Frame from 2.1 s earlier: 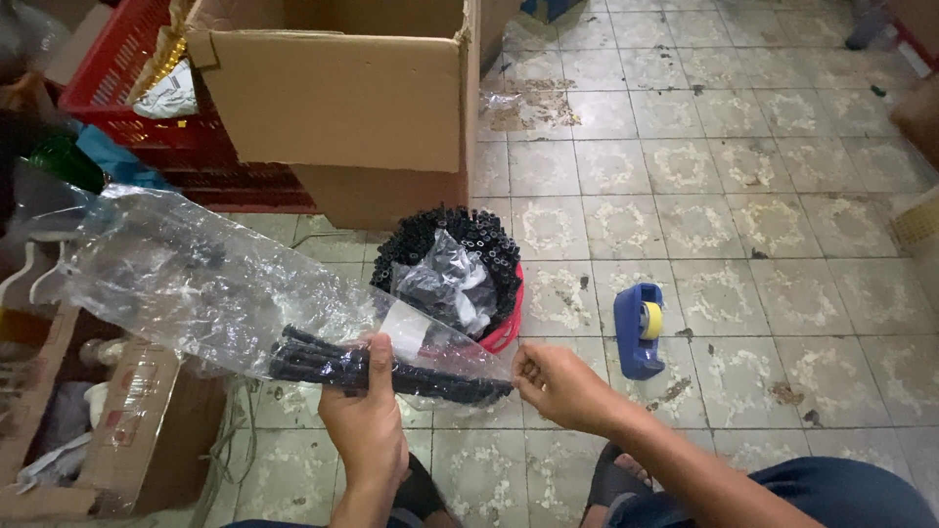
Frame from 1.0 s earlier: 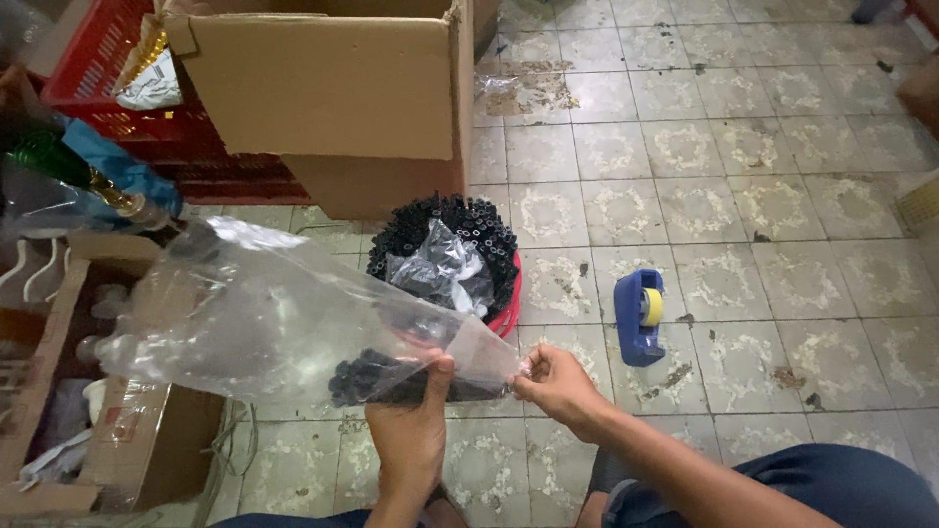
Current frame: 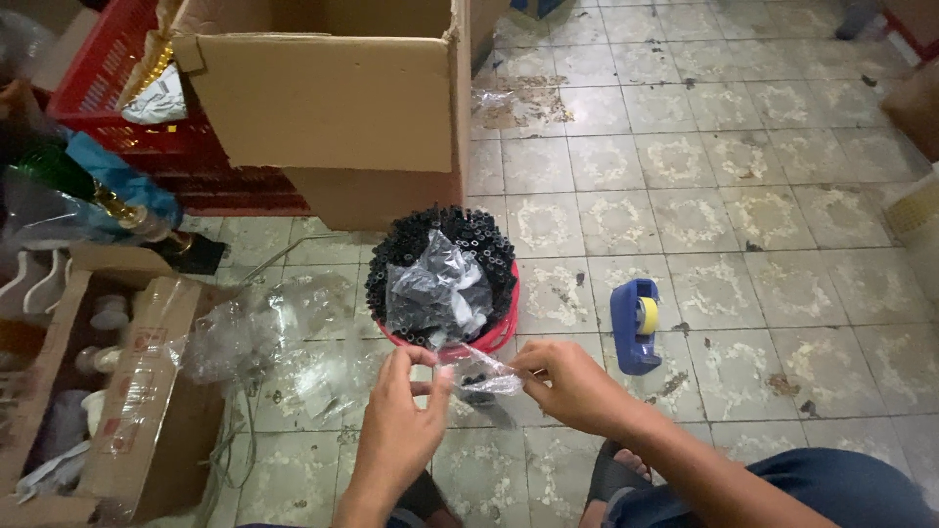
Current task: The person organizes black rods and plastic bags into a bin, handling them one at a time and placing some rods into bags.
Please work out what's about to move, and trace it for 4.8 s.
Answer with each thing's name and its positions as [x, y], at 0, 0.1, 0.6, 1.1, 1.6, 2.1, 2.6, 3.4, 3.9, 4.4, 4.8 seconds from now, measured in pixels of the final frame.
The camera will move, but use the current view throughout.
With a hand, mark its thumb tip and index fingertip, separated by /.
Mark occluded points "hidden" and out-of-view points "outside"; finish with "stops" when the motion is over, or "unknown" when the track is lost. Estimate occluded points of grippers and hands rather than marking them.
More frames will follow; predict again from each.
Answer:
clear plastic bag of black rods: [472, 377] [473, 376] [471, 383] [483, 393] [472, 387] [465, 386] stops
pair of black rods: hidden hidden hidden hidden hidden [513, 302] [518, 271] [521, 314] [514, 314] [555, 267] [627, 271]
left hand: [446, 376]/[435, 371] [460, 374]/[441, 379] [432, 399]/[449, 363] [448, 409]/[467, 369] [443, 396]/[452, 359] [437, 395]/[444, 357] stops
right hand: [524, 376]/[494, 380] [521, 376]/[496, 384] [519, 379]/[486, 380] [523, 307]/[510, 289] [501, 294]/[502, 282] [508, 301]/[503, 293] [547, 234]/[548, 218] [509, 317]/[505, 312] [501, 318]/[491, 305] [598, 225]/[597, 227] [711, 233]/[710, 244]

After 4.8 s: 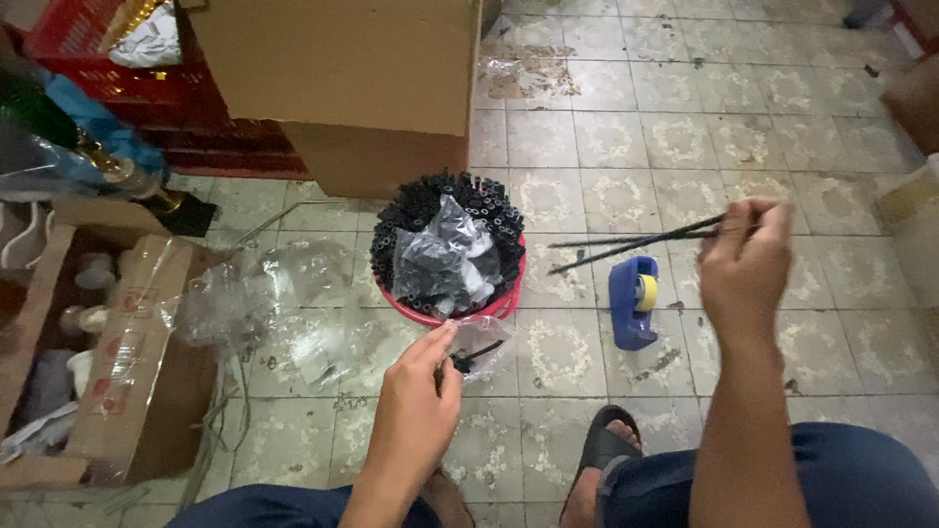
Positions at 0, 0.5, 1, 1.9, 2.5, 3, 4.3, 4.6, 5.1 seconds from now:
clear plastic bag of black rods: [478, 349] [474, 349] [476, 350] [473, 354] [459, 357] [454, 352] [474, 344] [450, 322] [474, 249]
pair of black rods: [646, 242] [567, 332] [568, 318] [468, 360] hidden hidden hidden hidden hidden
left hand: [450, 363]/[455, 326] [449, 360]/[452, 323] [448, 361]/[453, 326] [458, 371]/[463, 329] [453, 369]/[464, 325] [446, 364]/[453, 324] [440, 345]/[452, 315] [415, 323]/[414, 290] [464, 369]/[409, 302]
right hand: [736, 204]/[733, 216] [581, 301]/[582, 300] [586, 298]/[586, 300] [491, 361]/[499, 356] [484, 360]/[475, 354] [466, 364]/[456, 347] [503, 365]/[492, 320] [484, 341]/[466, 339] [505, 310]/[488, 289]

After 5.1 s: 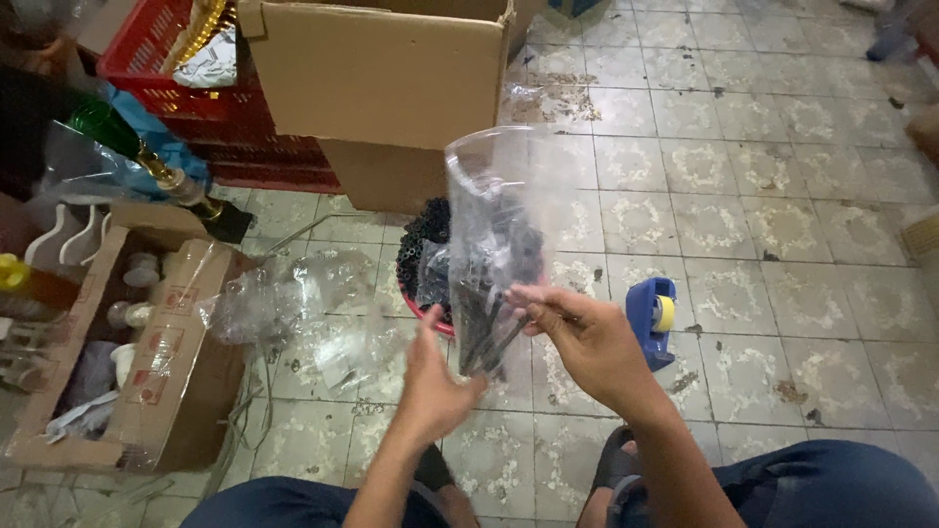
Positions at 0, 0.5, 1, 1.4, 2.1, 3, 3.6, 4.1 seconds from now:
clear plastic bag of black rods: [499, 257] [464, 278] [374, 272] [378, 294] [482, 335] [493, 374] [496, 397] [489, 381]
left hand: [483, 373]/[434, 307] [518, 362]/[499, 349] [475, 324]/[459, 320] [465, 328]/[449, 324] [509, 355]/[484, 315] [469, 378]/[485, 349] [477, 413]/[498, 365] [470, 405]/[490, 353]
right hand: [527, 314]/[510, 295] [527, 331]/[512, 301] [523, 386]/[520, 392] [507, 384]/[516, 378] [526, 315]/[520, 313] [549, 306]/[549, 289] [534, 297]/[535, 295] [539, 283]/[538, 283]

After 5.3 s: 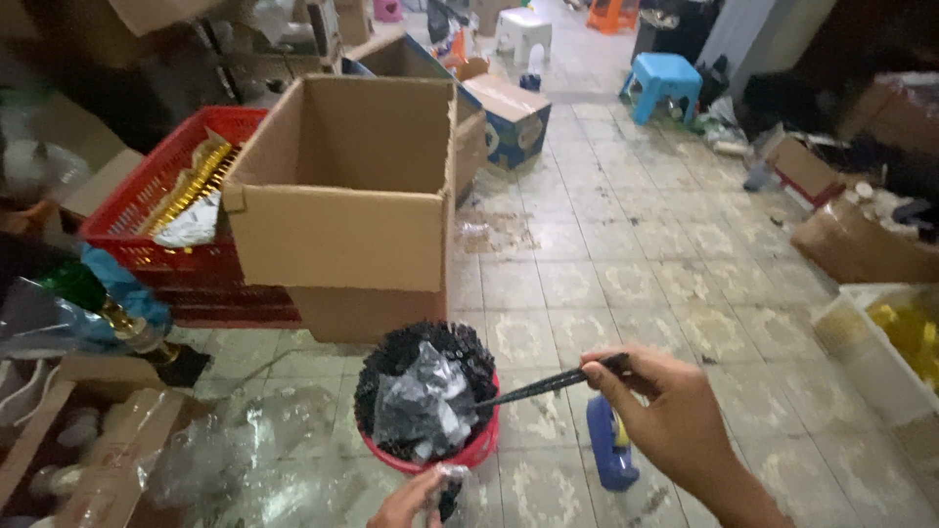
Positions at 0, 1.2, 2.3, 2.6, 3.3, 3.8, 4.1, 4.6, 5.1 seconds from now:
pair of black rods: [555, 381] outside [453, 504] hidden hidden hidden hidden hidden hidden
pair of black rods: hidden hidden hidden hidden hidden [493, 422] [509, 397] [519, 392] [555, 454]
left hand: [433, 516]/[444, 466] outside/[464, 466] outside/[460, 473] outside/[451, 464] [423, 516]/[439, 452] stops
right hand: [588, 372]/[581, 364] outside outside [473, 477]/[469, 473] [530, 414]/[523, 410] [485, 428]/[485, 418] [492, 399]/[492, 393] [559, 364]/[552, 361] [576, 441]/[574, 446]

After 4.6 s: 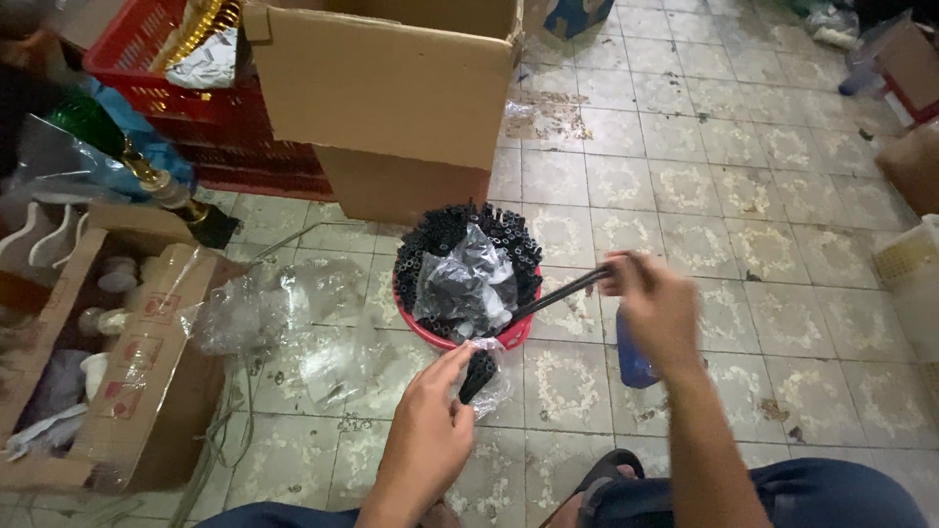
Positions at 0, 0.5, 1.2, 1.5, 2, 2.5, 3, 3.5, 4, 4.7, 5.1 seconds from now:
clear plastic bag of black rods: [483, 377] [483, 376] [486, 379] [488, 378] [464, 375] [466, 376] [480, 379] [478, 381] [478, 369] [475, 360] [470, 358]
pair of black rods: [565, 290] [584, 354] [658, 320] [617, 379] [467, 380] hidden hidden hidden hidden hidden hidden
pair of black rods: hidden hidden hidden hidden hidden hidden hidden hidden hidden [535, 303] [598, 271]
left hand: [456, 403]/[473, 344] [457, 405]/[474, 346] [460, 403]/[472, 344] [462, 403]/[475, 343] [450, 405]/[466, 346] [451, 403]/[468, 344] [449, 404]/[469, 344] [447, 401]/[473, 345] [446, 390]/[465, 334] [442, 381]/[456, 324] [441, 383]/[449, 323]
right hand: [617, 265]/[607, 260] [609, 344]/[604, 348] [818, 308]/[788, 308] [719, 363]/[692, 354] [466, 392]/[466, 388] [476, 388]/[469, 386] [513, 392]/[489, 352] [499, 374]/[504, 369] [561, 305]/[559, 292] [537, 307]/[531, 302] [662, 230]/[651, 228]

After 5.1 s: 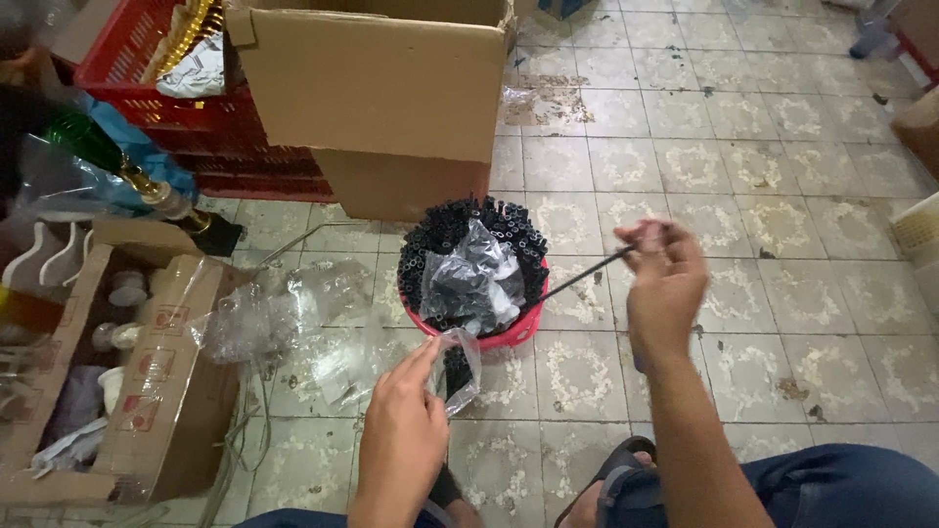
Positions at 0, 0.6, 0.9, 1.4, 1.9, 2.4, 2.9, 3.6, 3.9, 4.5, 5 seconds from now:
clear plastic bag of black rods: [458, 371] [460, 371] [460, 372] [455, 369] [451, 373] [449, 374] [451, 375] [455, 386] [468, 392] [458, 389] [460, 392]
pair of black rods: [587, 273] [570, 280] [570, 283] [585, 242] [644, 253] [585, 345] [581, 352] [670, 321] [568, 407] [468, 396] [473, 395]
left hand: [429, 399]/[435, 335] [428, 403]/[437, 336] [427, 401]/[437, 338] [429, 402]/[434, 336] [427, 403]/[430, 340] [423, 401]/[430, 340] [422, 402]/[428, 339] [431, 403]/[443, 346] [448, 413]/[461, 352] [447, 420]/[465, 357] [447, 421]/[466, 358]
right hand: [653, 227]/[641, 225] [554, 275]/[550, 264] [546, 270]/[547, 270] [611, 203]/[607, 200] [662, 209]/[648, 213] [602, 322]/[598, 322] [588, 341]/[586, 344] [721, 303]/[696, 317] [583, 409]/[577, 408] [468, 402]/[460, 408] [469, 407]/[469, 410]

